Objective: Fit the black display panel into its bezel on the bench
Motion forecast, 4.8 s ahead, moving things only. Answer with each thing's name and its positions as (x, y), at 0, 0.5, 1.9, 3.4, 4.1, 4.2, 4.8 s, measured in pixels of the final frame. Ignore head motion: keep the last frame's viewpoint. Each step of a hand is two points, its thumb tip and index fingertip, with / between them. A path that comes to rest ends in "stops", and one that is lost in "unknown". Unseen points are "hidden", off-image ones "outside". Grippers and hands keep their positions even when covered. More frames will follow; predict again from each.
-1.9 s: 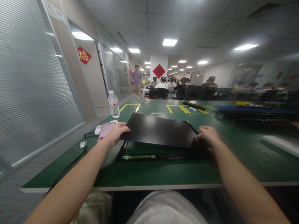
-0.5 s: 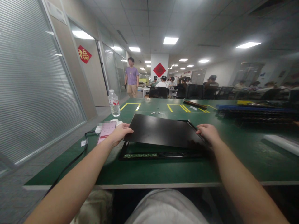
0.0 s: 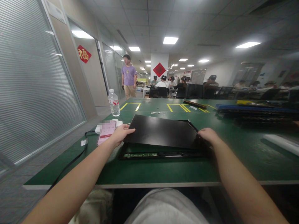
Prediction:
left hand: (138, 131)/(134, 128) (138, 129)/(132, 126) (135, 130)/(135, 126) (128, 137)/(134, 138) (132, 136)/(132, 139) (132, 136)/(132, 139) (128, 137)/(133, 139)

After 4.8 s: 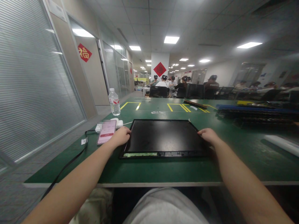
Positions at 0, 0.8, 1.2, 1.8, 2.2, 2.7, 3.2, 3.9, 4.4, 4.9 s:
left hand: (129, 136)/(133, 138) (128, 134)/(132, 135) (128, 134)/(132, 135) (131, 133)/(132, 137) (127, 133)/(133, 133) (127, 134)/(133, 135) (128, 134)/(133, 135) (128, 134)/(133, 135) (135, 139)/(137, 133) (135, 150)/(142, 138)

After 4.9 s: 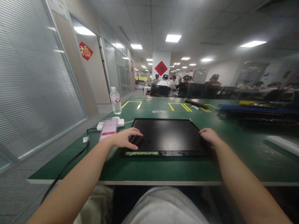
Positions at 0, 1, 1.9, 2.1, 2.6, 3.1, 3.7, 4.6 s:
left hand: (136, 149)/(142, 137) (134, 151)/(145, 138) (130, 137)/(138, 131) (131, 138)/(139, 131) (129, 136)/(136, 135) (129, 135)/(136, 134) (129, 135)/(137, 130) (133, 132)/(136, 125)

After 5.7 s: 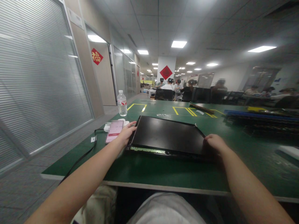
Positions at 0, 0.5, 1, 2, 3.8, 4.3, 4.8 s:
black display panel: (169, 134) (168, 135) (169, 135) (169, 132) (211, 120) (219, 128) hidden
left hand: (140, 128)/(137, 122) (140, 131)/(141, 125) (141, 131)/(142, 127) (142, 128)/(142, 121) (146, 135)/(146, 129) (145, 142)/(147, 137) (144, 143)/(147, 138)
right hand: (207, 141)/(204, 141) (207, 141)/(203, 140) (207, 141)/(204, 141) (206, 138)/(204, 137) (235, 128)/(236, 126) (239, 132)/(244, 133) unknown

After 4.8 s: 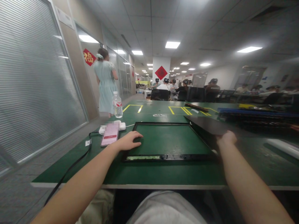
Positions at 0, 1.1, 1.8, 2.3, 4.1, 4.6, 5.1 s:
black display panel: hidden (210, 127) (209, 126) (208, 126) (161, 126) (161, 129) (161, 130)
left hand: (141, 144)/(144, 139) (142, 144)/(144, 140) (141, 144)/(144, 140) (141, 144)/(143, 140) (131, 123)/(132, 117) (134, 125)/(134, 121) (136, 127)/(136, 122)

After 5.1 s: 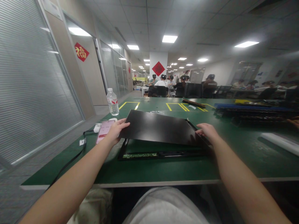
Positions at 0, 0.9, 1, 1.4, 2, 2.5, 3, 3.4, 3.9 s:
black display panel: (158, 127) (161, 130) (161, 131) (161, 132) stops
left hand: (132, 125)/(132, 120) (136, 130)/(136, 125) (136, 130)/(135, 126) (136, 132)/(135, 128) (135, 129)/(135, 126) (135, 130)/(135, 128) stops

